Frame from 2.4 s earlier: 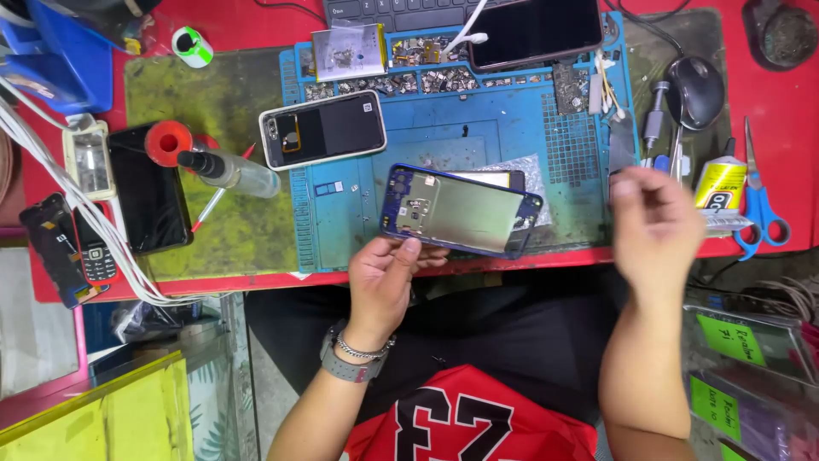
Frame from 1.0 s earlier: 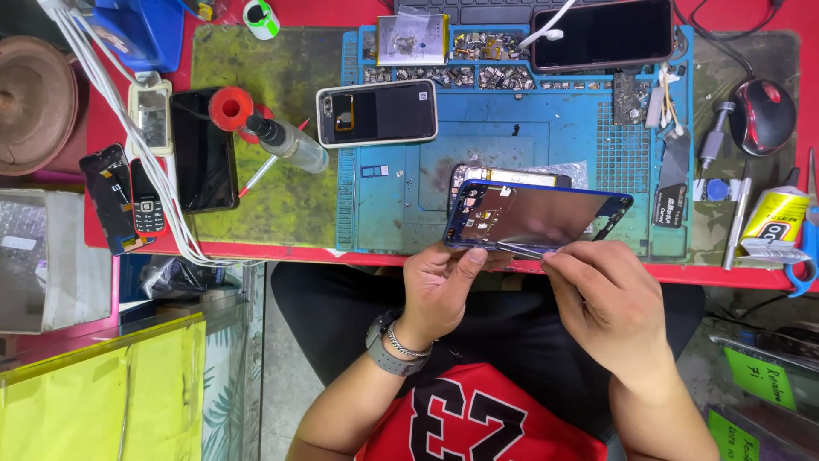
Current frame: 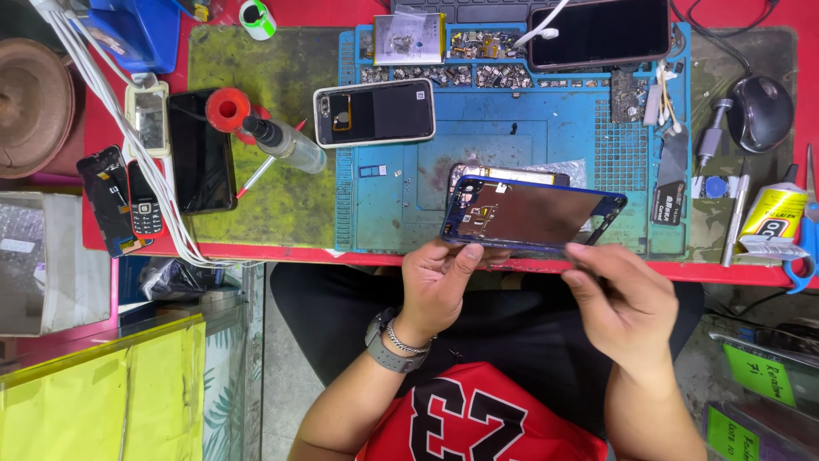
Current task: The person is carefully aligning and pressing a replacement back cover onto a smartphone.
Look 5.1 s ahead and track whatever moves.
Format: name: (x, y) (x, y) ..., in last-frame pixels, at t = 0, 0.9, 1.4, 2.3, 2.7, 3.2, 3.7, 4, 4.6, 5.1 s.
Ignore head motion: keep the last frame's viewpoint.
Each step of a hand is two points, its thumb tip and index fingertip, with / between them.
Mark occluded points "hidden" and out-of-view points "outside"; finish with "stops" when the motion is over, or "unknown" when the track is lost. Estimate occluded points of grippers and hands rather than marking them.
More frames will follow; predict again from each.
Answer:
blue phone frame with metal plate: (532, 216) (523, 221) (507, 211) (517, 225) (508, 218) (516, 191) (553, 164) (553, 165) (546, 177) (548, 169)
metal tweezers: (544, 252) hidden hidden hidden (674, 163) (684, 199) stops
left hand: (478, 248)/(490, 232) (461, 253)/(473, 253) (448, 247)/(459, 243) (452, 257)/(469, 250) (455, 246)/(464, 248) (464, 218)/(471, 214) (244, 201)/(258, 201) (16, 38)/(34, 61) (65, 10)/(75, 9) outside/(62, 1)
right hand: (568, 273)/(575, 250) (663, 276)/(658, 271) (699, 233)/(682, 235) (681, 194)/(717, 166) (663, 169)/(673, 147) (568, 214)/(563, 209) (591, 193)/(590, 195) (591, 188)/(590, 190) (585, 198)/(581, 201) (588, 193)/(585, 198)

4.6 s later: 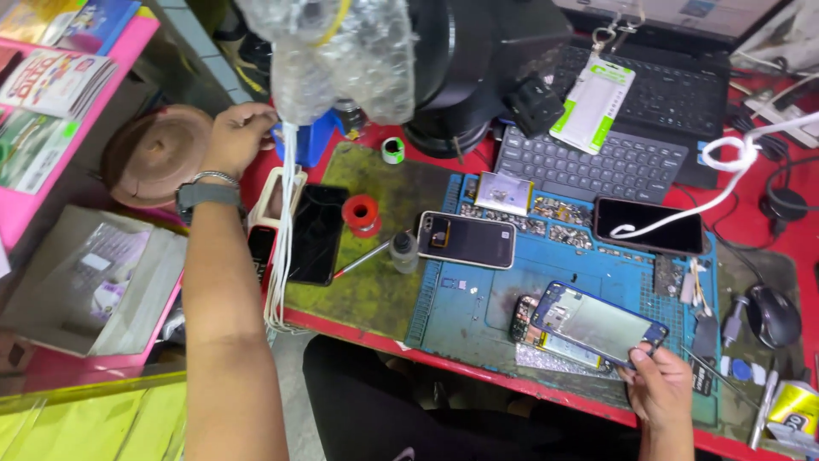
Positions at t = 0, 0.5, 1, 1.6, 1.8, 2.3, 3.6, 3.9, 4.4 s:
blue phone frame with metal plate: (599, 325) (602, 319) (603, 314) (599, 315) (596, 322) (585, 344) (596, 436) stops
left hand: (272, 117)/(278, 118) (268, 107)/(275, 113) (273, 124)/(278, 128) (238, 154)/(255, 148) (245, 214)/(255, 209) (523, 369)/(512, 315) (589, 438)/(595, 382) (585, 438)/(590, 386) (583, 440)/(588, 395)
right hand: (634, 353)/(630, 355) (636, 349)/(634, 353) (639, 346)/(635, 340) (634, 346)/(629, 351) (633, 350)/(629, 356) (627, 370)/(625, 375) (576, 376)/(568, 369) (577, 379)/(572, 379) (593, 389)/(590, 391)

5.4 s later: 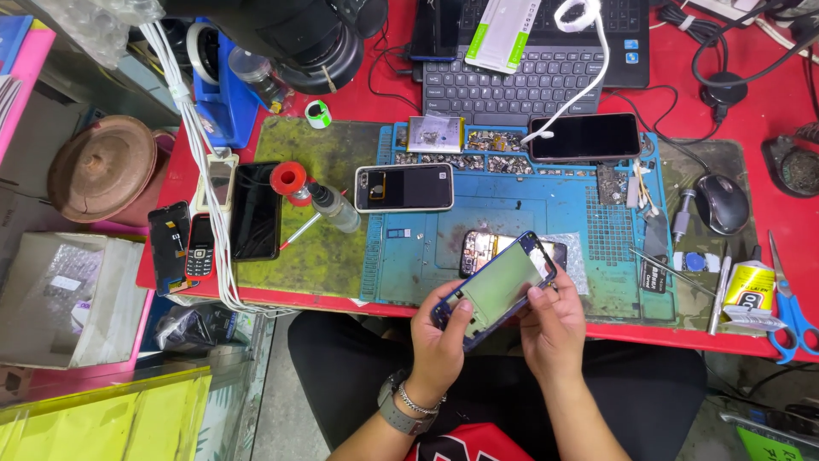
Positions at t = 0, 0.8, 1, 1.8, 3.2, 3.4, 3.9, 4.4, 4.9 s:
blue phone frame with metal plate: (495, 291) (494, 338) (483, 310) (499, 295) stops
left hand: (467, 303)/(468, 287) (466, 298)/(473, 270) (451, 284)/(448, 256) (487, 268)/(498, 249) (496, 261)/(490, 267) stops
right hand: (533, 290)/(547, 261) (521, 297)/(521, 262) (545, 297)/(544, 263) (538, 279)/(556, 242) (518, 266)/(524, 274) stops

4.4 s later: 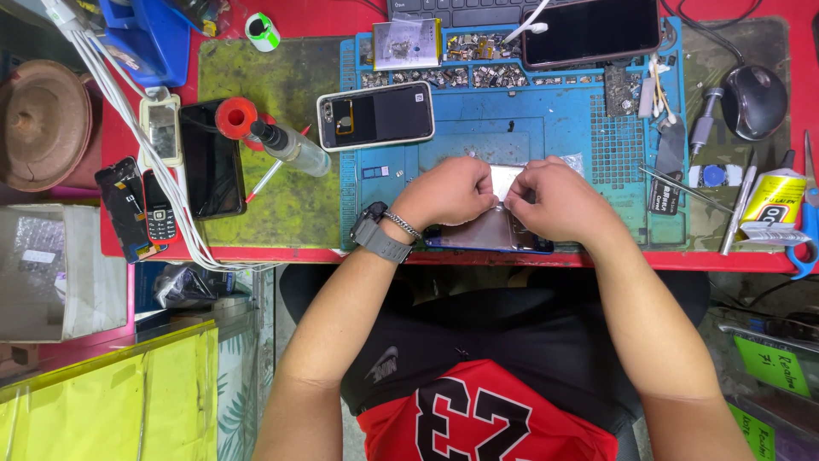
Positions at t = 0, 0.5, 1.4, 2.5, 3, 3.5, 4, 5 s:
left hand: (488, 197)/(481, 203) (490, 201)/(482, 206) (488, 203)/(486, 203) (503, 203)/(507, 203) (502, 205)/(507, 205) (503, 208)/(508, 206) (508, 196)/(518, 197) (509, 206)/(513, 194)
right hand: (511, 202)/(518, 210) (514, 198)/(521, 212) (548, 206)/(539, 194) (537, 204)/(525, 197) (537, 208)/(526, 201) (536, 208)/(526, 201) (544, 205)/(534, 195) (544, 206)/(533, 197)

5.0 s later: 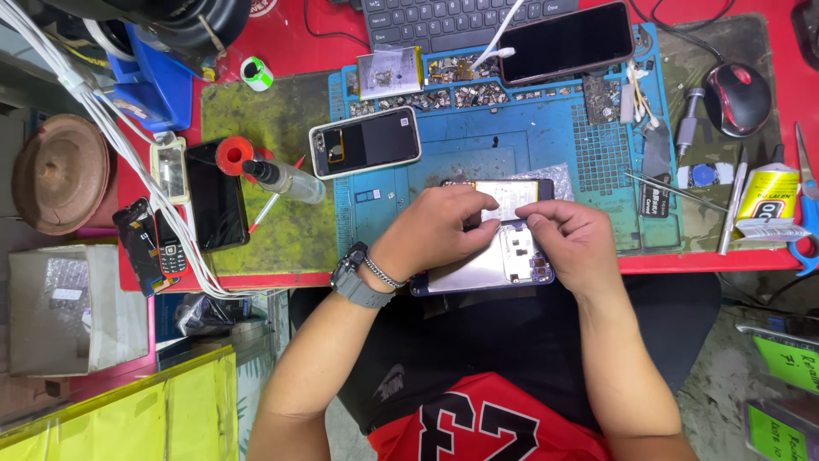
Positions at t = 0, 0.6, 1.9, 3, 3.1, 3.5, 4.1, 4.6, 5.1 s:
blue phone frame with metal plate: (482, 259) (478, 261) (501, 233) (503, 238) stops
left hand: (495, 221)/(498, 209) (493, 228)/(486, 225) (500, 202)/(497, 202) (485, 212)/(503, 198) (483, 213)/(503, 197) (485, 211)/(504, 194) (505, 205)/(507, 201) (497, 210)/(504, 203) (494, 213)/(500, 207)
right hand: (531, 219)/(520, 210) (526, 225)/(516, 213) (528, 256)/(529, 183) (530, 258)/(529, 183) (531, 257)/(529, 184) (532, 257)/(527, 181) (534, 261)/(530, 184) stops

